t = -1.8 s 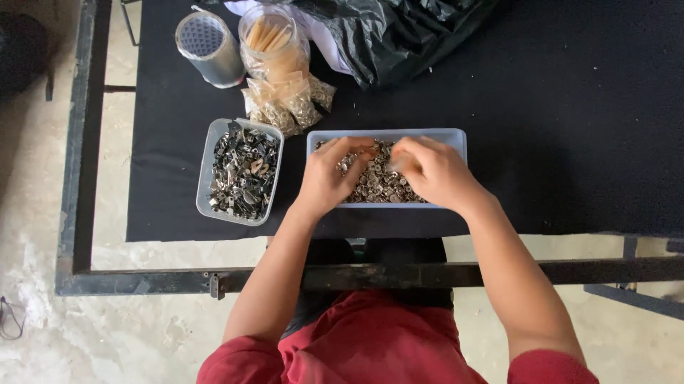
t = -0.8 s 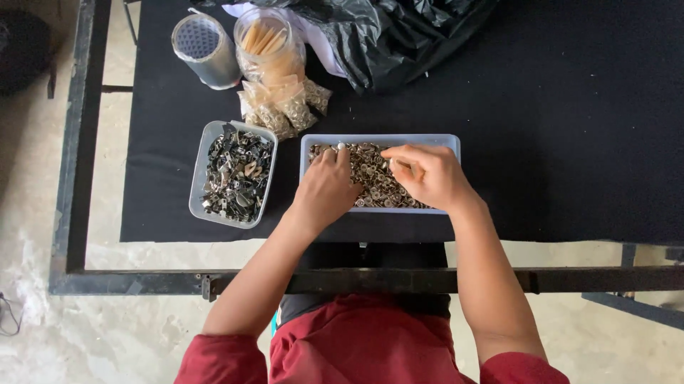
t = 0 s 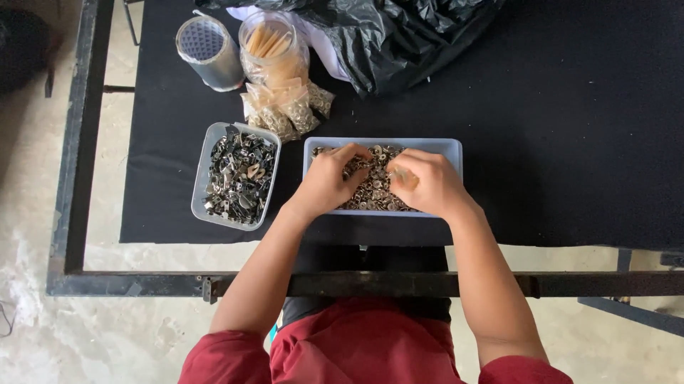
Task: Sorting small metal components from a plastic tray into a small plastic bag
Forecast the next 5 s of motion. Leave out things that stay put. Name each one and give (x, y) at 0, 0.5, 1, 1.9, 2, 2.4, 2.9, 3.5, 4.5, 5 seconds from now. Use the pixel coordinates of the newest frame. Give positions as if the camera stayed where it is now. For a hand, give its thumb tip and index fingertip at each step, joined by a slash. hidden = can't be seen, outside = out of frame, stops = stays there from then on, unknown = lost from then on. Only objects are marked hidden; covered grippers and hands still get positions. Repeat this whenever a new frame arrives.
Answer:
small clear plastic bag: (402, 176) (410, 169) (386, 189) (388, 188) (391, 186) (393, 180) (395, 175) (400, 174) (392, 173) (403, 168)
left hand: (365, 172)/(370, 158) (330, 175)/(333, 166) (344, 184)/(357, 155) (366, 178)/(366, 169) (368, 181)/(366, 171) (364, 178)/(369, 171) (366, 177)/(369, 174) (366, 171)/(381, 164) (367, 176)/(371, 167) (369, 191)/(373, 168)
right hand: (389, 177)/(388, 173) (395, 163)/(390, 157) (369, 202)/(374, 179) (373, 194)/(377, 182) (376, 190)/(379, 180) (373, 189)/(377, 171) (382, 180)/(384, 172) (390, 172)/(382, 166) (375, 186)/(385, 162) (382, 173)/(392, 161)

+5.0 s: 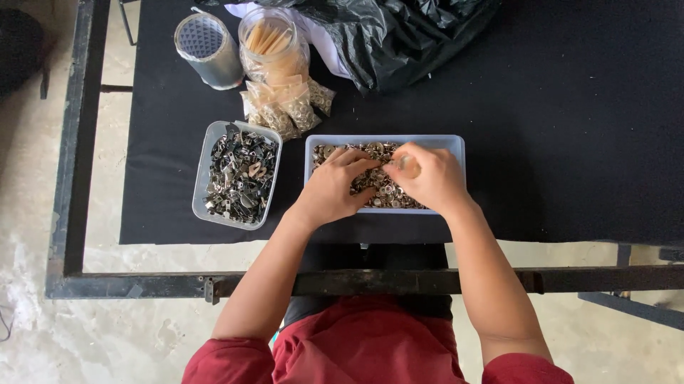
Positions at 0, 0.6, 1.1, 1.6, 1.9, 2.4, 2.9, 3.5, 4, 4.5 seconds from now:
small clear plastic bag: (406, 165) (403, 171) (409, 165) (398, 184) (405, 174) (399, 181) (418, 165) (453, 150) (447, 151) (408, 168)
left hand: (372, 189)/(377, 166) (367, 171)/(366, 170) (382, 197)/(383, 164) (374, 191)/(377, 177) (373, 179)/(376, 170) (366, 180)/(369, 177) (368, 181)/(373, 174) (427, 202)/(429, 188) (420, 192)/(423, 188) (380, 179)/(384, 172)
right hand: (386, 171)/(395, 159) (388, 179)/(394, 171) (382, 174)/(401, 153) (385, 196)/(393, 181) (390, 180)/(395, 174) (382, 185)/(385, 174) (398, 161)/(394, 150) (431, 134)/(432, 135) (425, 137)/(426, 139) (390, 164)/(397, 162)

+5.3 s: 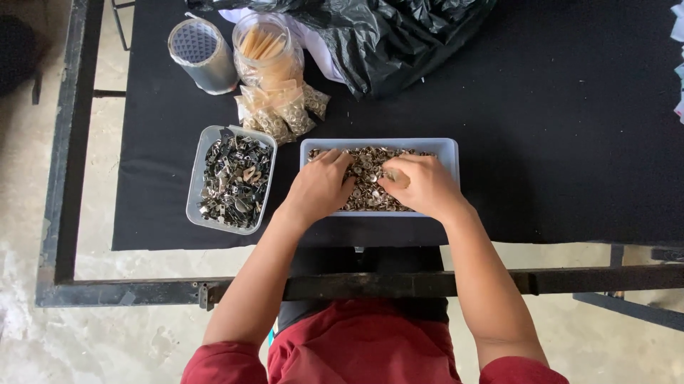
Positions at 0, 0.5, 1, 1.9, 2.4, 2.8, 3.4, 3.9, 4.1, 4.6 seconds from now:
small clear plastic bag: (393, 176) (399, 177) (397, 177) (392, 183) (392, 186) (393, 179) (399, 175) (404, 172) (416, 169) (384, 173)
left hand: (351, 179)/(349, 164) (363, 176)/(364, 169) (371, 186)/(373, 173) (366, 175)/(372, 162) (366, 179)/(371, 161) (366, 186)/(368, 171) (367, 184)/(373, 172) (377, 200)/(384, 186) (375, 188)/(376, 178) (355, 181)/(361, 171)
right hand: (382, 179)/(386, 170) (384, 176)/(380, 166) (379, 177)/(380, 167) (373, 189)/(375, 174) (380, 186)/(384, 185) (380, 180)/(383, 177) (380, 179)/(386, 171) (384, 169)/(391, 165) (393, 161)/(394, 163) (367, 178)/(364, 176)

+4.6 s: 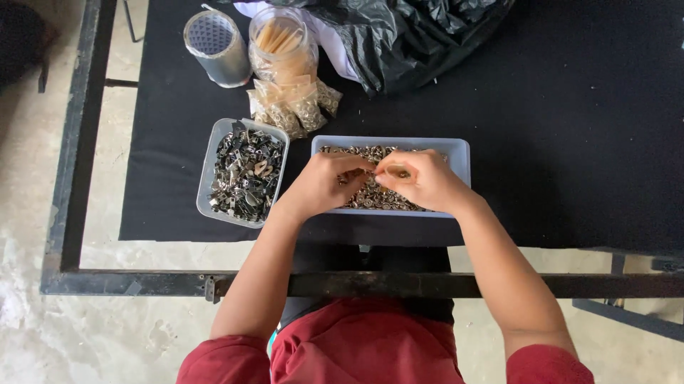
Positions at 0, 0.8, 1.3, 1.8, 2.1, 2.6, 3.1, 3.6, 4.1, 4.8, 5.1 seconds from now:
small clear plastic bag: (397, 172) (393, 181) (394, 180) (401, 162) (390, 173) (383, 156) (314, 129) (327, 144) (315, 146) (327, 148) (343, 153)
left hand: (368, 178)/(374, 169) (365, 191)/(373, 160) (370, 184)/(375, 177) (373, 175)/(379, 172) (379, 170)/(379, 165) (388, 175)/(375, 156) (309, 128)/(322, 128) (325, 147)/(334, 137) (317, 145)/(326, 142) (327, 151)/(334, 150) (342, 158)/(347, 158)
right hand: (379, 176)/(376, 173) (373, 184)/(373, 183) (381, 177)/(380, 176) (390, 162)/(389, 151) (375, 176)/(378, 164) (380, 176)/(400, 113) (361, 192)/(351, 171) (352, 189)/(353, 186) (347, 168)/(340, 168) (346, 176)/(350, 172) (387, 175)/(390, 162)

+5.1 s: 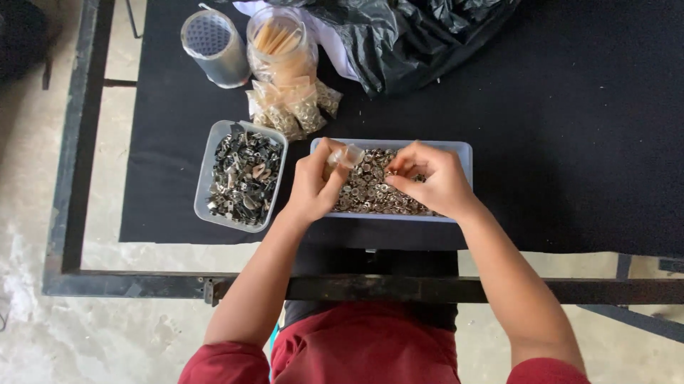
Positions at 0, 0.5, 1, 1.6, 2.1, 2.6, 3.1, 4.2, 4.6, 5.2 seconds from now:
small clear plastic bag: (342, 158) (344, 156) (330, 144) (330, 146) (316, 142) (307, 142) (311, 142) (338, 150) (356, 167) (353, 164)
pinch of small metal components: hidden hidden hidden hidden hidden hidden hidden (380, 159) (411, 167) (406, 172)
left hand: (342, 163)/(346, 163) (343, 164)/(347, 155) (325, 150)/(333, 151) (326, 149)/(334, 151) (310, 145)/(319, 142) (303, 140)/(315, 147) (304, 142)/(313, 147) (342, 157)/(342, 146) (367, 176)/(362, 154) (361, 174)/(357, 159)
right hand: (388, 180)/(391, 167) (387, 184)/(387, 179) (358, 175)/(357, 169) (366, 178)/(374, 183) (330, 187)/(330, 175) (372, 180)/(362, 181) (350, 191)/(342, 191) (365, 166)/(362, 157) (374, 162)/(376, 156) (370, 162)/(368, 163)

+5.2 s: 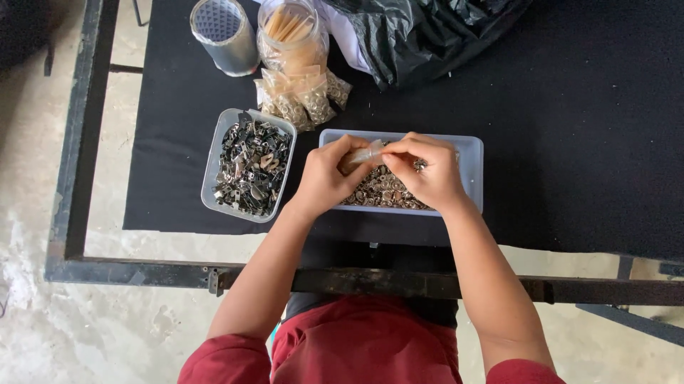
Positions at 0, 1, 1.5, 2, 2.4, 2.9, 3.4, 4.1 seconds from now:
small clear plastic bag: (363, 156) (357, 163) (355, 164) (358, 158) (326, 140) (331, 140) (361, 161) (341, 143)
left hand: (371, 166)/(368, 151) (367, 170)/(376, 139) (373, 166)/(375, 152) (373, 162)/(370, 133) (341, 142)/(322, 114) (338, 145)/(331, 120) (364, 172)/(366, 147) (349, 139)/(347, 116)
right hand: (383, 153)/(380, 154) (395, 148)/(396, 144) (382, 154)/(384, 150) (380, 151)/(372, 147) (362, 178)/(364, 170) (364, 177)/(369, 170) (381, 148)/(383, 145) (363, 180)/(367, 171)

